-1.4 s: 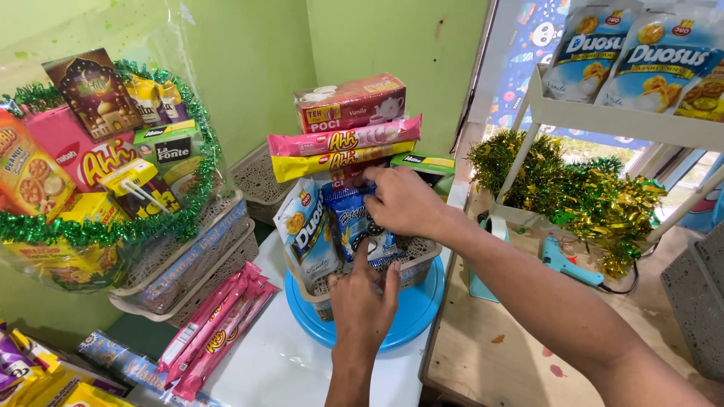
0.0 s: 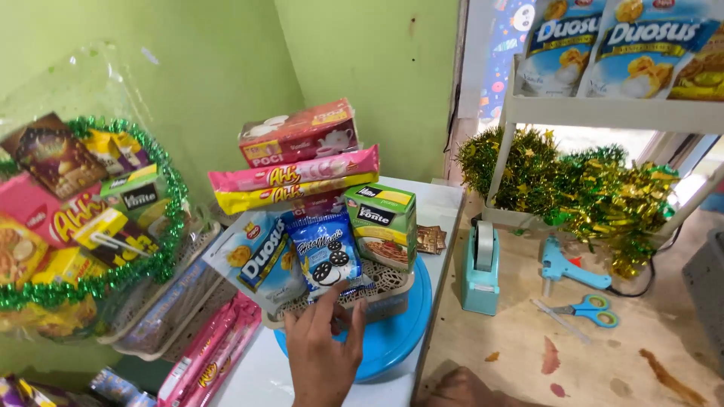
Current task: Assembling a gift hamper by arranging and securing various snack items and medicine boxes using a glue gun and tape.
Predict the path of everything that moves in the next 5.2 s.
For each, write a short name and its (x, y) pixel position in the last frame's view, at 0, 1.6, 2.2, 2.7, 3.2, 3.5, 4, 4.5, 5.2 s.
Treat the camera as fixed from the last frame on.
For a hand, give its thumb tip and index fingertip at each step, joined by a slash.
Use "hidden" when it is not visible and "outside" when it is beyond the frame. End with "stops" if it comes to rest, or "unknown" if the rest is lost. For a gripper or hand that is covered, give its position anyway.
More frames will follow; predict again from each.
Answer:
left hand: (363, 304)/(347, 284) (476, 272)/(461, 256) (481, 267)/(460, 269) (475, 277)/(453, 279) (476, 287)/(452, 290) (475, 288)/(452, 292) (475, 293)/(457, 293) (477, 291)/(460, 293) (479, 293)/(475, 292)

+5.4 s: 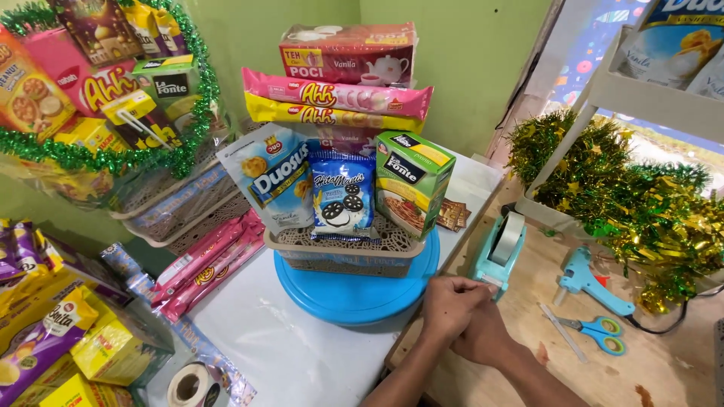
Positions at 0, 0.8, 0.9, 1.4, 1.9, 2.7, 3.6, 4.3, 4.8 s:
piece of clear tape: hidden hidden hidden (491, 284) (490, 283) hidden (336, 224) (337, 239) (336, 226)
left hand: (494, 288)/(491, 290) (494, 287)/(492, 291) (494, 288)/(492, 291) (493, 287)/(492, 289) (490, 287)/(489, 291) (497, 300)/(495, 300) (326, 230)/(337, 225) (325, 237)/(332, 181) (318, 232)/(322, 204)
right hand: (446, 326)/(444, 321) (458, 330)/(458, 330) (458, 331)/(459, 331) (458, 332)/(457, 326) (456, 332)/(454, 321) (461, 335)/(462, 326) (441, 311)/(467, 332) (345, 241)/(346, 224) (351, 222)/(351, 228)

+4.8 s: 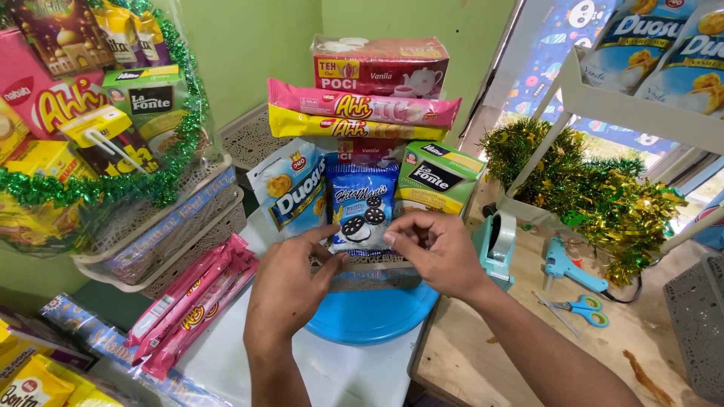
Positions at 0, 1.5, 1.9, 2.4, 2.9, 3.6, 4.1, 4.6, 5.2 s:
piece of clear tape: (365, 244) (369, 263) (373, 265) (372, 258) (374, 265) (457, 315) (461, 263) (425, 259) (409, 265)
left hand: (348, 253)/(342, 223) (351, 271)/(362, 265) (358, 270)/(365, 266) (363, 259)/(356, 272) (364, 268)/(358, 267) (458, 327)/(461, 320) (458, 276)/(460, 273) (424, 254)/(425, 256) (412, 259)/(414, 263)
right hand: (384, 239)/(382, 244) (385, 260)/(377, 259) (386, 260)/(377, 257) (385, 269)/(382, 266) (390, 273)/(383, 252) (471, 350)/(452, 312) (473, 306)/(462, 259) (440, 293)/(426, 254) (431, 288)/(410, 263)

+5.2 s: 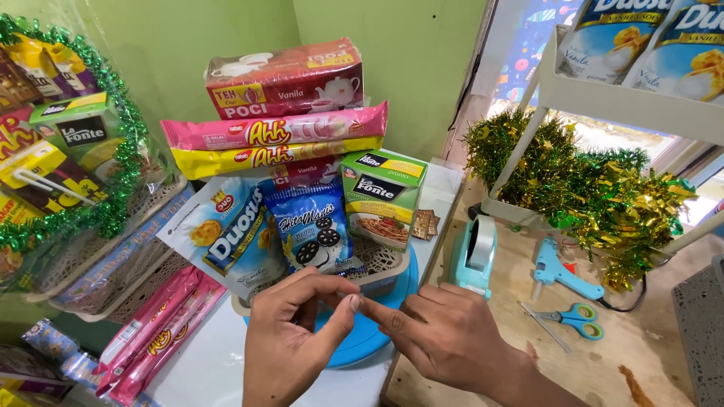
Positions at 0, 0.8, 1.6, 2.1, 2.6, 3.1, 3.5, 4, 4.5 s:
piece of clear tape: (355, 297) (354, 329) (353, 317) (355, 326) (367, 318) (424, 321) (438, 275) (479, 291) (476, 288)
left hand: (356, 293)/(362, 295) (353, 331)/(350, 287) (346, 316)/(348, 275) (353, 327)/(354, 318) (367, 317)/(360, 322) (424, 333)/(426, 316) (429, 315)/(437, 272) (413, 322)/(475, 283) (403, 322)/(473, 281)
right hand: (382, 321)/(357, 295) (391, 343)/(355, 331) (395, 325)/(352, 318) (395, 326)/(357, 321) (398, 322)/(362, 311) (448, 340)/(435, 294) (503, 307)/(494, 265) (482, 286)/(473, 241) (468, 280)/(472, 232)

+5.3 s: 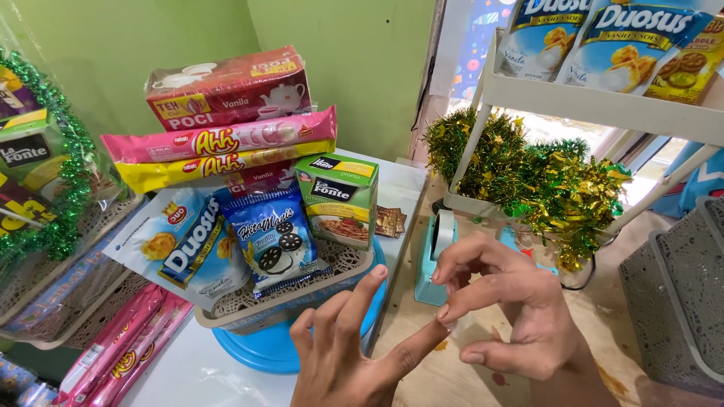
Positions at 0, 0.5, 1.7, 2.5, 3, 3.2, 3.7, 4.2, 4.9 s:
piece of clear tape: (449, 324) (451, 343) (468, 331) (401, 334) (422, 396) (424, 394) (431, 406) hidden hidden
left hand: (428, 350)/(446, 314) (436, 384)/(453, 337) (447, 401)/(461, 328) outside/(400, 324) (424, 380)/(354, 337) (424, 399)/(364, 333) (423, 394)/(369, 357) (424, 401)/(381, 368) (384, 406)/(393, 364)
right hand: (465, 352)/(446, 321) (458, 339)/(441, 335) (490, 373)/(470, 274) (397, 315)/(360, 284) (419, 406)/(410, 383) (404, 393)/(396, 383) (409, 390)/(403, 391) (431, 404)/outside outside

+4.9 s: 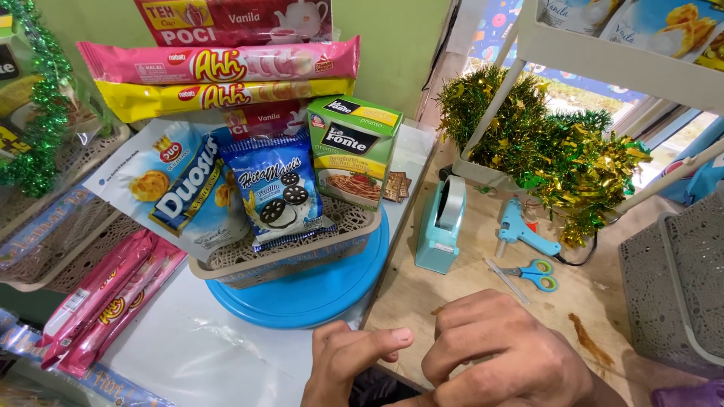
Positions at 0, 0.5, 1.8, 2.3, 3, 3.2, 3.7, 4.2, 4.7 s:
piece of clear tape: hidden hidden hidden outside hidden hidden hidden (501, 401) (436, 333)
left hand: (398, 377)/(405, 334) (426, 367)/(405, 339) (398, 374)/(414, 358) (412, 385)/(413, 366) (388, 383)/(393, 362) (404, 382)/(404, 373) (358, 391)/(383, 364) (398, 383)/(393, 370) outside/(448, 402)
right hand: (476, 405)/(441, 400) (473, 402)/(437, 401) outside (486, 405)/(465, 403) outside outside/(458, 404) outside (494, 395)/(477, 382) (450, 326)/(423, 329)

